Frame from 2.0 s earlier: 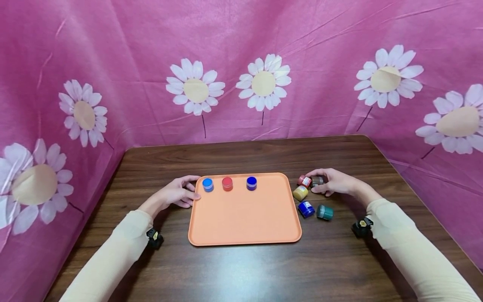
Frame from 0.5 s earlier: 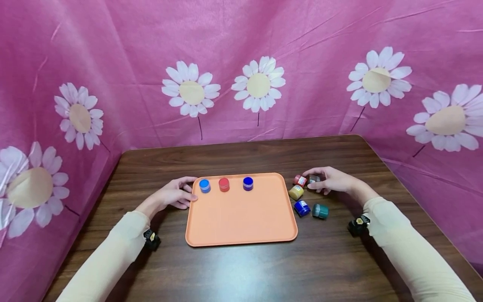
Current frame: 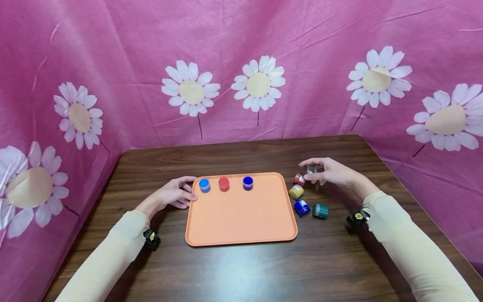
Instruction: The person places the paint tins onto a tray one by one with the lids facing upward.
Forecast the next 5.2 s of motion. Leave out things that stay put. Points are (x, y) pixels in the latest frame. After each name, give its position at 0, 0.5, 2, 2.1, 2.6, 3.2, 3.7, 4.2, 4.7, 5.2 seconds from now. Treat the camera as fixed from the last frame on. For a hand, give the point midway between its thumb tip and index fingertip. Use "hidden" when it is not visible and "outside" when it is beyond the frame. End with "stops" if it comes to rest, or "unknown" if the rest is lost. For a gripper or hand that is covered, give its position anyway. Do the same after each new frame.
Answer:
brown paint tin: (311, 170) (297, 166) (268, 175) (268, 175) (271, 176) (273, 178) stops
right hand: (309, 173) (294, 167) (270, 178) (270, 180) (272, 181) (272, 185) (271, 183) (270, 183) (270, 182) (283, 178)

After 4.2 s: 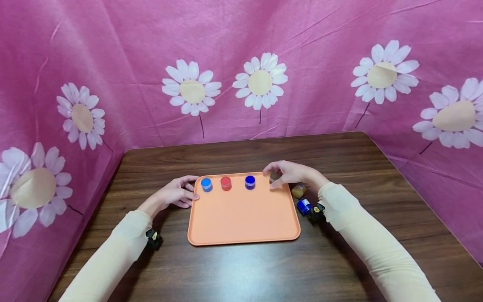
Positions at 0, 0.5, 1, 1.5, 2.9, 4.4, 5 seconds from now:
green paint tin: (323, 211) (323, 211) (323, 211) (323, 211) (323, 211) (323, 208) (317, 192)
right hand: (272, 182) (272, 181) (285, 177) (315, 192) (325, 217) (325, 212) (320, 198)

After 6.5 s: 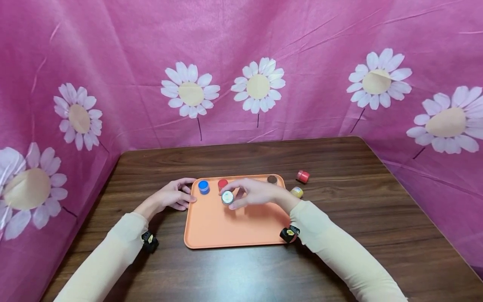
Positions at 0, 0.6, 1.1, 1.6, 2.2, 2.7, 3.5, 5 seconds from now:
green paint tin: (228, 198) (212, 207) (206, 214) (205, 217) (200, 219) stops
right hand: (229, 204) (213, 215) (207, 220) (205, 224) (204, 223) (205, 222) (210, 217) (306, 214)

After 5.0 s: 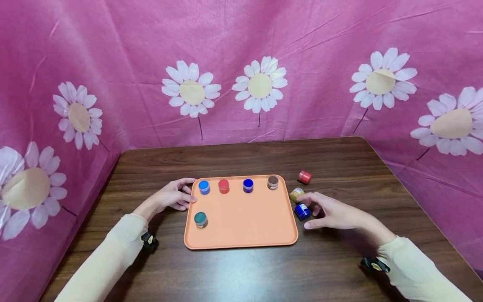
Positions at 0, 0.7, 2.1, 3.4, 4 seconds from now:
dark blue paint tin: (303, 211) (301, 214) (300, 212) (296, 206) (271, 205)
right hand: (307, 215) (302, 220) (300, 219) (298, 213) (273, 209)

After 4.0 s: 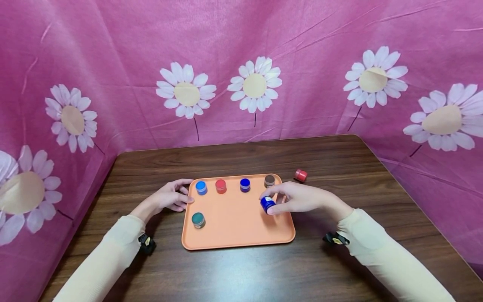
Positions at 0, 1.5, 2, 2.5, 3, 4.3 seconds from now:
dark blue paint tin: (268, 204) (228, 207) (225, 213) (225, 215) stops
right hand: (269, 208) (228, 215) (225, 220) stops

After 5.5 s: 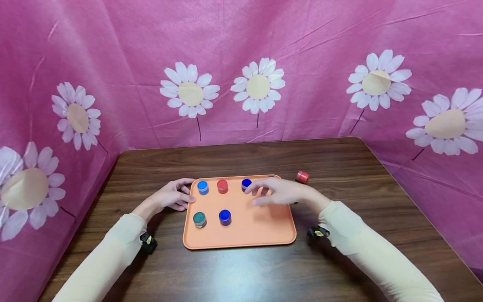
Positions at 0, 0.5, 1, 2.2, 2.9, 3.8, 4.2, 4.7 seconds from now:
yellow paint tin: (295, 194) (295, 194) (295, 194) (295, 199) (295, 198) (291, 197) (282, 197) (271, 198)
right hand: (254, 201) (295, 190) (301, 201) (297, 206) (297, 206) (292, 203) (284, 203) (273, 204)

